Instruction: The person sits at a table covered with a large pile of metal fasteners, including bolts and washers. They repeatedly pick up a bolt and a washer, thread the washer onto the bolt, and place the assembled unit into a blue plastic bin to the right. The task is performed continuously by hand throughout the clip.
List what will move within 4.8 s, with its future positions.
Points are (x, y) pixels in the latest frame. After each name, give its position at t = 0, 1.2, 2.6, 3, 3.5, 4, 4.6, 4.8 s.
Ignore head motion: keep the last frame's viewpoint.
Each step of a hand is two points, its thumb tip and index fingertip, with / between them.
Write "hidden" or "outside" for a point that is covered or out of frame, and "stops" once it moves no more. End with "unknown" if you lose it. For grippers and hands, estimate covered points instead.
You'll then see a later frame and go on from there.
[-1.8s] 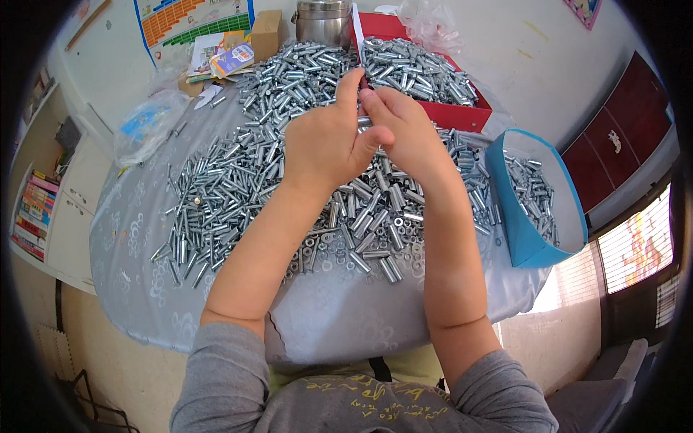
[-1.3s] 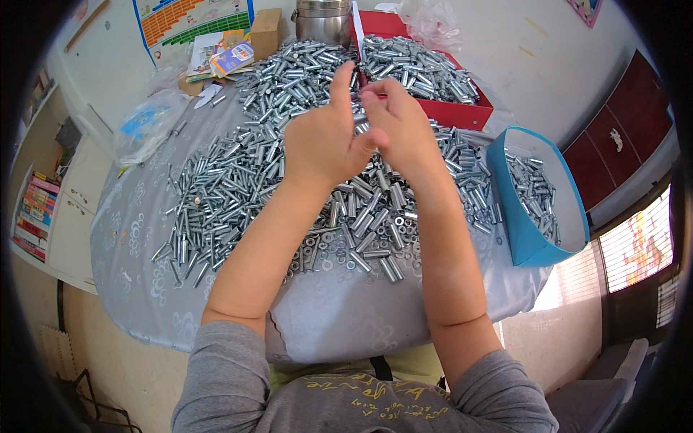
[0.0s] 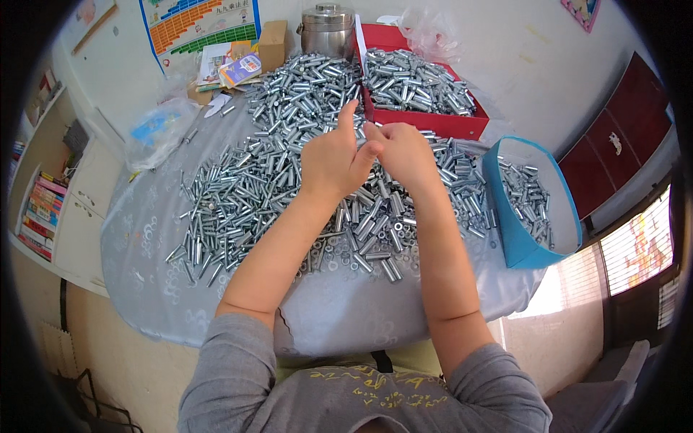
left hand: (386, 142)/(347, 104) (367, 98)/(356, 101) (362, 102)/(344, 106) (362, 105)/(347, 111) (360, 109)/(352, 118) (357, 106)/(343, 118) (356, 106)/(340, 123) (357, 107)/(346, 118)
right hand: (369, 126)/(376, 150) (379, 121)/(365, 118) (360, 111)/(351, 110) (362, 116)/(350, 129) (360, 117)/(346, 116) (360, 122)/(346, 123) (366, 127)/(349, 130) (359, 123)/(343, 130)

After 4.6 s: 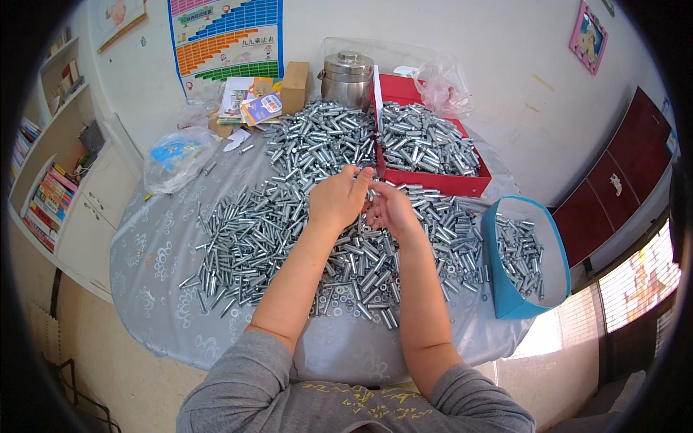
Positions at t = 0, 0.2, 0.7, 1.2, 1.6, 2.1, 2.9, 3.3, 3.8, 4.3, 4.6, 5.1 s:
silver sleeve anchor bolt: (367, 184) (365, 181) (367, 185) (370, 187) (370, 190) (371, 190) (366, 182) (354, 171) (367, 184) hidden hidden hidden
left hand: (370, 170)/(353, 182) (370, 171)/(358, 176) (371, 172)/(356, 177) (369, 171)/(354, 180) (371, 172)/(355, 183) (371, 173)/(356, 182) (376, 175)/(358, 178) (367, 167)/(350, 170) (379, 178)/(364, 187) (355, 169)/(327, 160) (357, 170)/(340, 166) (371, 170)/(358, 172)
right hand: (376, 186)/(360, 187) (371, 183)/(355, 187) (372, 183)/(357, 185) (373, 181)/(361, 181) (375, 190)/(361, 184) (375, 190)/(365, 179) (367, 201)/(364, 205) (391, 184)/(392, 185) (367, 209)/(365, 209) (393, 198)/(401, 183) (464, 203)/(467, 198) (490, 231)/(497, 233)

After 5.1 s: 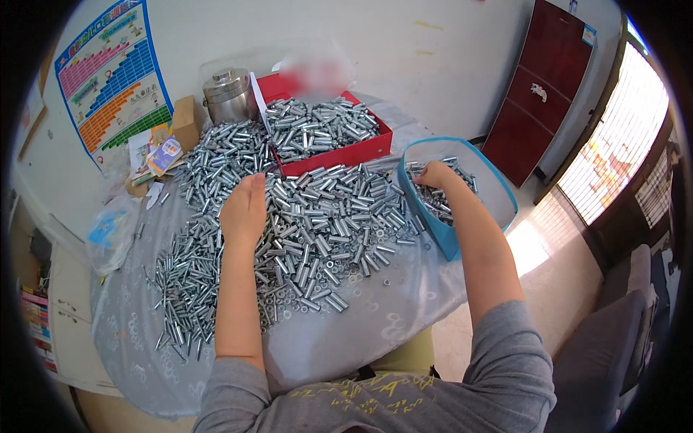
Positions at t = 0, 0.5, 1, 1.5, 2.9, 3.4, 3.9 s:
silver sleeve anchor bolt: hidden hidden (423, 158) (257, 158) hidden (266, 184) (268, 182)
left hand: (259, 176)/(255, 181) (267, 176)/(265, 192) (267, 178)/(268, 190) (230, 187)/(247, 151) (254, 197)/(260, 164) (259, 189)/(258, 167) (269, 184)/(259, 172)
right hand: (415, 182)/(423, 180) (414, 184)/(419, 175) (418, 156)/(421, 159) (270, 150)/(262, 157) (263, 182)/(258, 178) (276, 175)/(267, 165) (274, 175)/(271, 178)

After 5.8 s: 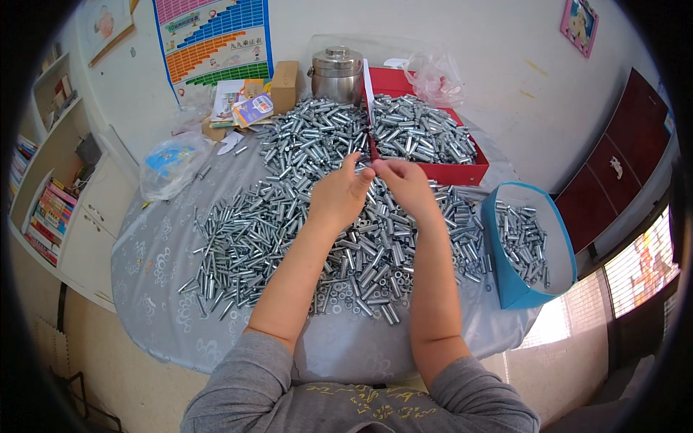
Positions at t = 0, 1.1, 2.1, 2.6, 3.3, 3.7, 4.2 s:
silver sleeve anchor bolt: hidden hidden (496, 174) (351, 157) (366, 170) (366, 168) hidden
left hand: (374, 169)/(354, 155) (362, 165)/(338, 148) (367, 166)/(366, 151) (326, 162)/(329, 123) (360, 171)/(350, 131) (370, 169)/(354, 137) (379, 169)/(359, 141)
right hand: (377, 165)/(378, 169) (480, 194)/(483, 192) (494, 180)/(494, 177) (341, 169)/(343, 168) (374, 167)/(370, 173) (376, 174)/(370, 175) (382, 170)/(377, 166)

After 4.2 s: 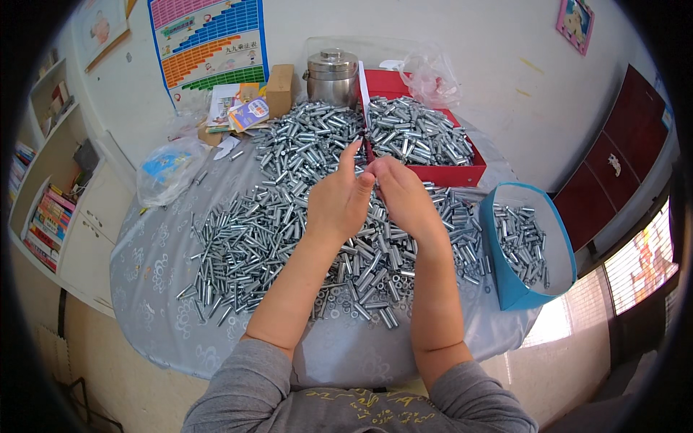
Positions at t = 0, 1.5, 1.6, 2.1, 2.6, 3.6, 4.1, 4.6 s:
left hand: (373, 173)/(353, 144) (366, 164)/(349, 154) (364, 164)/(348, 154) (368, 167)/(347, 159) (360, 179)/(335, 186) (367, 178)/(350, 187) (375, 182)/(356, 188) (378, 182)/(358, 192)
right hand: (377, 174)/(371, 170) (377, 163)/(374, 174) (385, 167)/(392, 177) (360, 196)/(362, 197) (420, 194)/(425, 188) (497, 214)/(494, 208) (496, 218)/(492, 211) (499, 217)/(498, 212)

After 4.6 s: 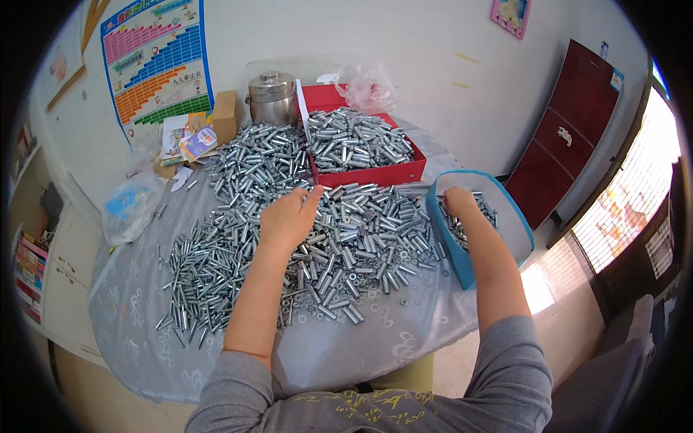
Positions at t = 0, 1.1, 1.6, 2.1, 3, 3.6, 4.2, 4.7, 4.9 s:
silver sleeve anchor bolt: hidden (268, 177) (290, 187) (311, 196) (318, 195) (317, 191) (317, 188) hidden hidden
left hand: (319, 190)/(304, 203) (236, 185)/(295, 174) (319, 196)/(307, 210) (301, 188)/(307, 216) (306, 185)/(310, 218) (309, 187)/(304, 218) (311, 185)/(305, 218) (314, 184)/(299, 214) (314, 184)/(299, 215)
right hand: (449, 205)/(448, 201) (282, 188)/(280, 179) (309, 183)/(317, 187) (312, 189)/(313, 191) (317, 198)/(323, 200) (324, 188)/(322, 186) (324, 190)/(319, 185) (320, 181)/(314, 188) (317, 183)/(314, 191)

